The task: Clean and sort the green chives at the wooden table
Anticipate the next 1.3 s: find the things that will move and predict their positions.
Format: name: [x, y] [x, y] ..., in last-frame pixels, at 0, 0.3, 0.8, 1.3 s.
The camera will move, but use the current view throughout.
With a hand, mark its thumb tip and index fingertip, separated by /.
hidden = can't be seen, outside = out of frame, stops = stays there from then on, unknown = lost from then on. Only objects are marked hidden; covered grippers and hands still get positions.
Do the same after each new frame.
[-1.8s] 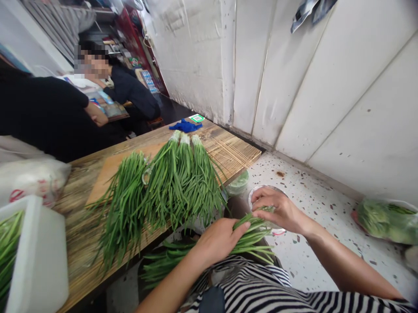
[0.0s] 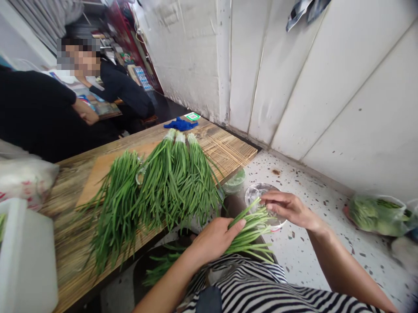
left hand: [244, 220]/[238, 240] [241, 217]/[236, 239] [242, 215]/[238, 234] [245, 219]/[243, 213]
right hand: [269, 204]/[260, 201] [266, 211]/[257, 209] [260, 209]/[260, 211] [259, 205]/[267, 210]

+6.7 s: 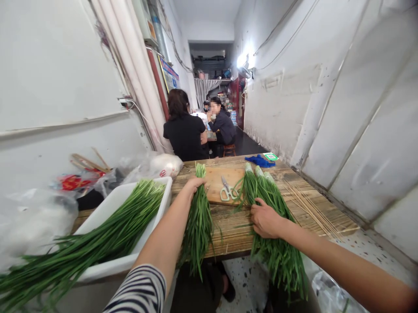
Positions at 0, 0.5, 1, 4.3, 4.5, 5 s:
loose bunch of green chives: hidden [200, 212] [214, 207] [211, 222] [205, 223] [205, 225]
tied bundles of green chives: [271, 222] [272, 219] [270, 219] [264, 177] [260, 174] [263, 179]
white-handled scissors: [227, 190] [227, 190] [227, 190] [227, 190] [227, 190] [217, 179]
right hand: [252, 226]/[255, 225] [249, 229]/[250, 232] [258, 212]/[267, 186] [263, 172]/[261, 156] [253, 179]/[250, 162] [216, 197]/[212, 189]

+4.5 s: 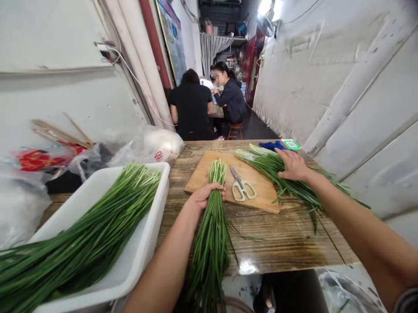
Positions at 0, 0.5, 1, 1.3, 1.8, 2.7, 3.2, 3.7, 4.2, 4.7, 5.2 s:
tied bundles of green chives: [291, 176] [304, 191] stops
wooden cutting board: [234, 182] [229, 171] [224, 163] stops
white-handled scissors: [241, 185] [229, 174] [225, 161] stops
left hand: [224, 188]/[227, 183] [218, 184]/[220, 182] [223, 186]/[227, 183] [230, 192]/[236, 190] [232, 190]/[232, 189] [231, 191]/[226, 191] [230, 192]/[227, 189] [229, 191]/[228, 188] [228, 191]/[225, 190] [228, 191]/[225, 190] [228, 192]/[231, 191]
right hand: [274, 176]/[273, 154] [224, 193]/[220, 182] [230, 173]/[225, 177] [231, 181]/[236, 186] [238, 175]/[237, 180] unknown

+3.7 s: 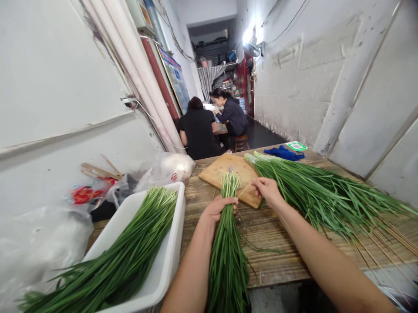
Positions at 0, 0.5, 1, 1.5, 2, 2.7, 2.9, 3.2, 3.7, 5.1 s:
right hand: [252, 179]/[253, 186] [239, 193]/[241, 195] [245, 180]/[245, 189] [243, 184]/[249, 190] [242, 186]/[252, 192] [240, 190]/[249, 194] [240, 191]/[249, 195] [241, 195]/[251, 197] [253, 180]/[262, 184] [244, 192]/[254, 196]

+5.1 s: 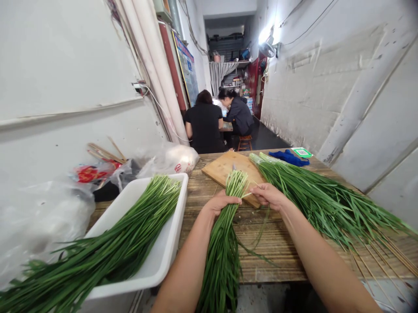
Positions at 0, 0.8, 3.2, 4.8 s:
loose bunch of green chives: [223, 239] [223, 234] [216, 230] [223, 229]
tied bundles of green chives: [312, 195] [312, 195] hidden [223, 171]
left hand: [243, 203]/[239, 199] [243, 201]/[240, 199] [227, 197]/[228, 197] [234, 200]/[234, 195]
right hand: [248, 190]/[258, 196] [259, 176]/[263, 185] unknown

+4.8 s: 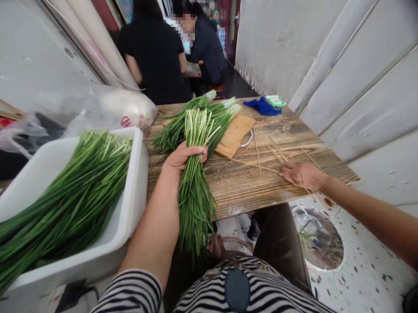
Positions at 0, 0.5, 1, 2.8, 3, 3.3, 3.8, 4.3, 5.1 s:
loose bunch of green chives: [195, 181] [195, 186] [195, 186] [197, 188] [197, 188] [197, 189] [201, 191] [202, 188] [202, 186]
bunch of bamboo skewers: hidden [293, 163] [300, 158] [287, 160] [287, 160] [288, 161] [295, 157] [302, 148] [302, 148]
single bamboo skewer: [257, 150] [257, 150] [257, 150] [262, 159] [272, 159] [287, 161] [295, 150] stops
left hand: [204, 150]/[205, 147] [204, 150]/[204, 149] [204, 150]/[203, 152] [207, 152]/[207, 153] [208, 151]/[208, 154] [208, 151]/[207, 153] [216, 155]/[215, 155] [219, 153]/[219, 151] [218, 150]/[219, 148]

